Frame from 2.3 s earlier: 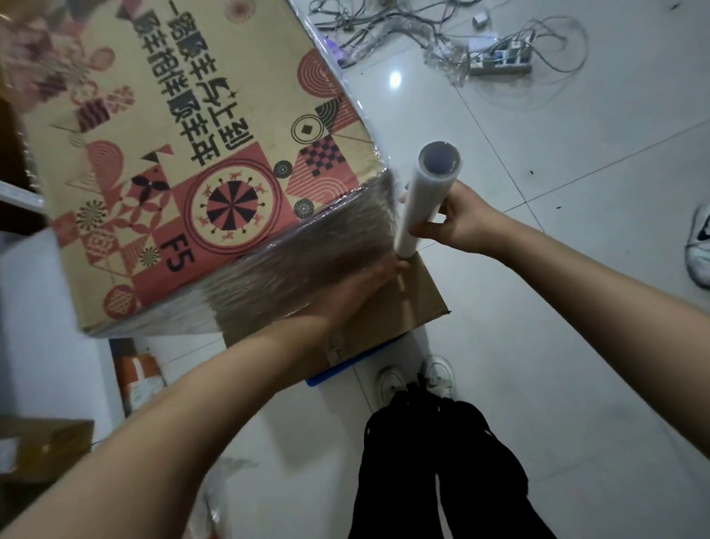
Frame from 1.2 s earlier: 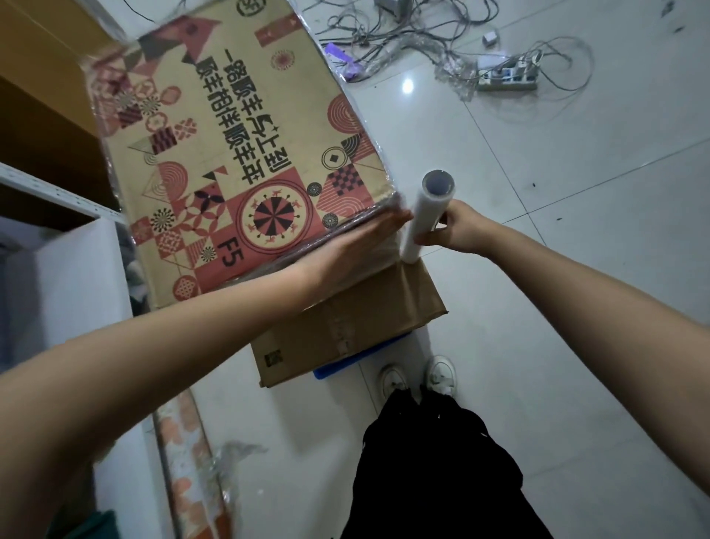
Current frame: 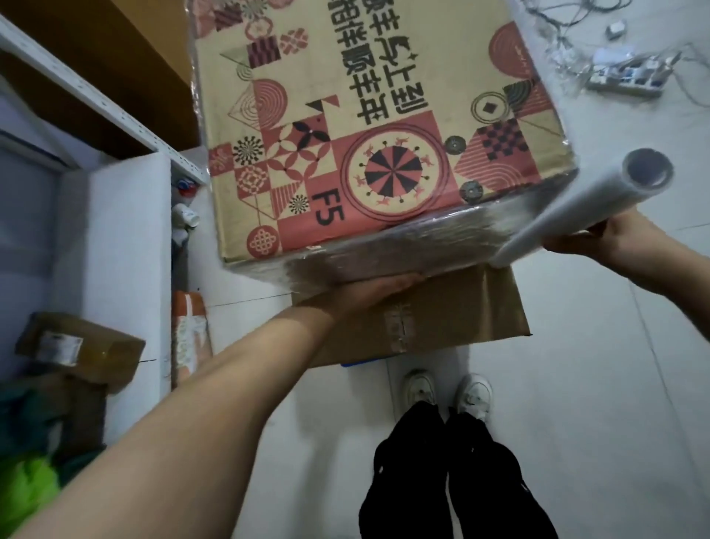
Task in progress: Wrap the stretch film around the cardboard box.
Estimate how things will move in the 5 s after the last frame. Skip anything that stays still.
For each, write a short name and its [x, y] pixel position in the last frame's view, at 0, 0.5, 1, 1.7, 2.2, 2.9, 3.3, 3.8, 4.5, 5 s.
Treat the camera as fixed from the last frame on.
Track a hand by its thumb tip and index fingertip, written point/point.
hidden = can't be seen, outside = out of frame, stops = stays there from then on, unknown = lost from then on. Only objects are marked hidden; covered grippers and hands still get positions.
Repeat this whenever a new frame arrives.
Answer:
roll of clear stretch film: [588, 202] [570, 214] [564, 206] [541, 181] [548, 170] [538, 143] [515, 145] [515, 128] [500, 128] [501, 115]
right hand: [542, 242]/[544, 208] [539, 248]/[536, 220] [530, 239]/[551, 204] [533, 224]/[517, 174] [556, 201]/[532, 184] [551, 177]/[521, 160] [549, 180]/[512, 163] [535, 155]/[504, 153] [539, 142]/[498, 134] [538, 148]/[500, 137]

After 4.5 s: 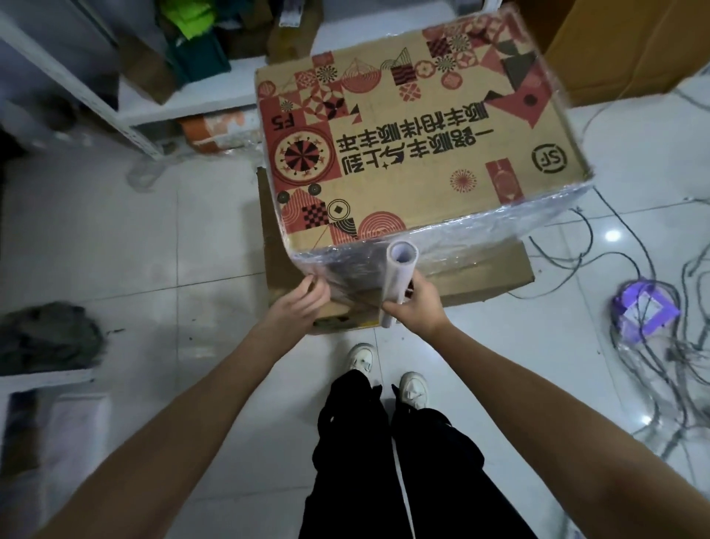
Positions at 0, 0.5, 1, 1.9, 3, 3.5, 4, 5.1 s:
roll of clear stretch film: [396, 278] [406, 278] [415, 284] [426, 262] [434, 266] [443, 264] [444, 267] [471, 263]
left hand: [317, 313]/[322, 294] [327, 312]/[330, 283] [322, 305]/[340, 284] [351, 275]/[391, 266] [355, 299]/[390, 287] [380, 307]/[406, 305] [363, 294]/[395, 292] [371, 289]/[406, 283]
right hand: [383, 306]/[393, 278] [375, 303]/[393, 281] [393, 304]/[406, 274] [413, 283]/[422, 261] [409, 282]/[428, 268] [418, 285]/[441, 267] [404, 276]/[427, 268] [439, 288]/[455, 267]

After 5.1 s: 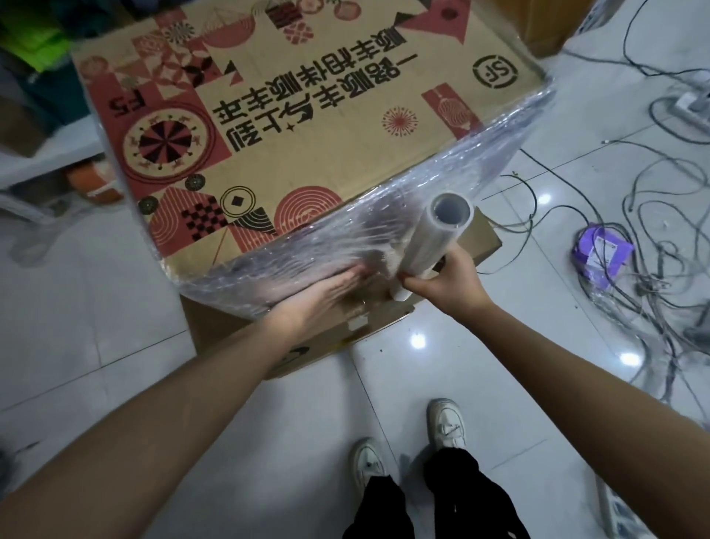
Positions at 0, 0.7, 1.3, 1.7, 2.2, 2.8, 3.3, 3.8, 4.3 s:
roll of clear stretch film: [430, 240] [432, 230] [457, 224] [474, 212] [484, 217] [498, 212] [505, 195] [515, 196] [527, 185]
left hand: [321, 306]/[362, 286] [354, 292]/[389, 278] [400, 299]/[424, 295] [376, 276]/[411, 258] [400, 269]/[446, 240] [424, 270]/[451, 215] [422, 256]/[468, 175] [393, 244]/[450, 199] [424, 245]/[456, 219]
right hand: [401, 280]/[412, 250] [420, 266]/[429, 233] [425, 255]/[438, 229] [460, 243]/[461, 217] [458, 236]/[468, 205] [482, 232]/[481, 211] [487, 214]/[501, 186] [487, 210]/[499, 186] [509, 201]/[520, 165]

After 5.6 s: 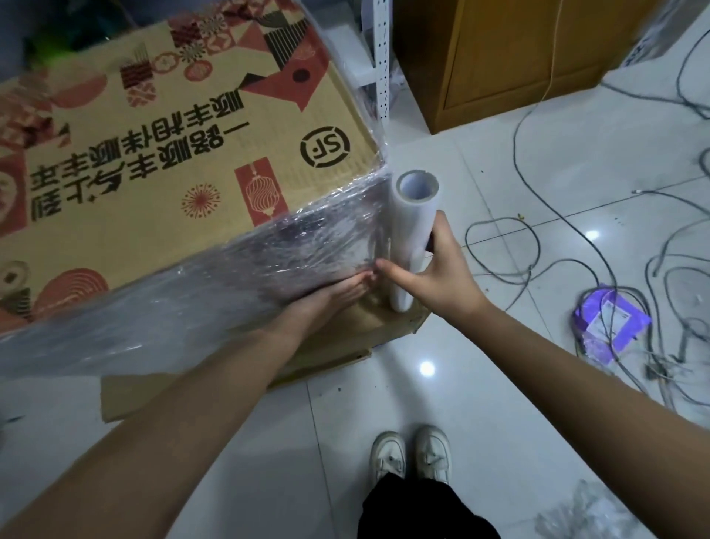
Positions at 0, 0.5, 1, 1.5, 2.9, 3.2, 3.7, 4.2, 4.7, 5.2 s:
roll of clear stretch film: [410, 233] [427, 228] [431, 230] [442, 231] [425, 209] [432, 203] [430, 216] [427, 201] [405, 198] [405, 181]
left hand: [338, 303]/[377, 289] [350, 310]/[387, 295] [376, 332]/[408, 304] [341, 283]/[390, 254] [371, 267]/[407, 221] [361, 285]/[408, 231] [393, 301]/[379, 270] [426, 289]/[403, 239] [429, 289]/[390, 240] [416, 281]/[374, 222]
right hand: [381, 261]/[406, 225] [417, 262]/[418, 230] [399, 256]/[422, 218] [421, 253]/[439, 218] [414, 239]/[419, 208] [431, 233]/[411, 208] [414, 257]/[415, 229] [440, 223]/[418, 214] [423, 212]/[392, 193] [416, 213]/[381, 188]

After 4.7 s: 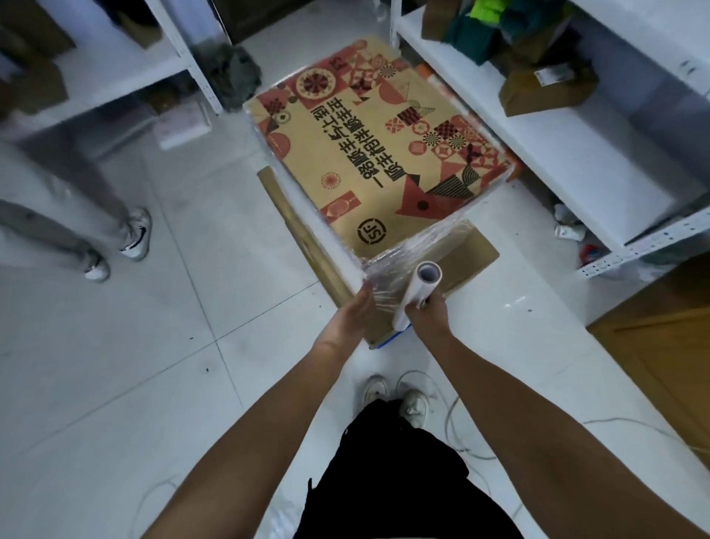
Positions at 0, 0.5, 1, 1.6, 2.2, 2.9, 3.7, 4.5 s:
roll of clear stretch film: [417, 292] [421, 287] [436, 278] [437, 261] [435, 252] [442, 250] [447, 244] [449, 249]
left hand: [350, 316]/[371, 285] [353, 307]/[377, 273] [375, 293]/[405, 281] [382, 280]/[427, 265] [391, 301]/[423, 284] [404, 319]/[425, 301] [394, 321]/[416, 299] [410, 314]/[429, 291]
right hand: [407, 305]/[421, 284] [397, 298]/[416, 274] [431, 296]/[428, 268] [436, 273]/[431, 243] [419, 268]/[434, 241] [434, 265]/[446, 238] [437, 263]/[448, 244] [434, 269]/[439, 251]

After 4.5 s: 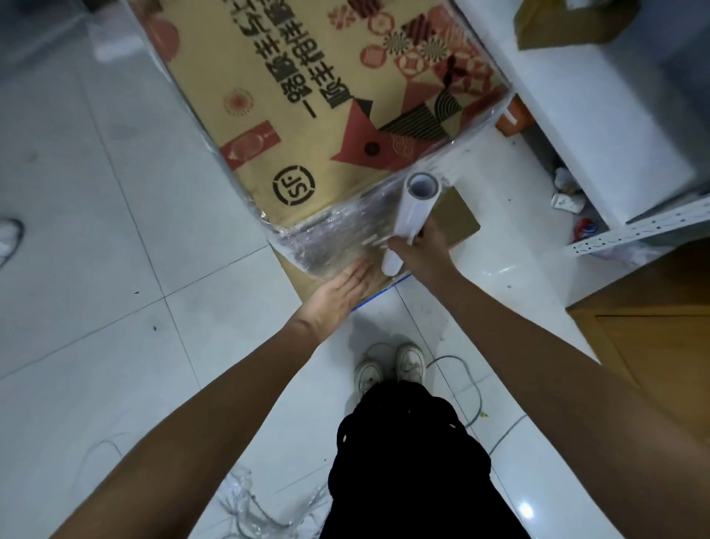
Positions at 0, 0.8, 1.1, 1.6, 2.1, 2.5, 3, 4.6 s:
roll of clear stretch film: [410, 219] [431, 219] [430, 215] [432, 208] [451, 203] [465, 190] [469, 183] [479, 160]
left hand: [354, 299]/[380, 271] [348, 277]/[370, 240] [358, 280]/[381, 244] [349, 272]/[375, 230] [336, 277]/[371, 241] [334, 273]/[371, 238] [341, 270]/[385, 248] [400, 245]/[432, 230]
right hand: [389, 243]/[399, 220] [420, 244]/[426, 211] [418, 246]/[423, 226] [425, 234]/[429, 210] [423, 228]/[442, 192] [457, 218]/[455, 184] [442, 206]/[459, 164] [471, 190]/[476, 155]

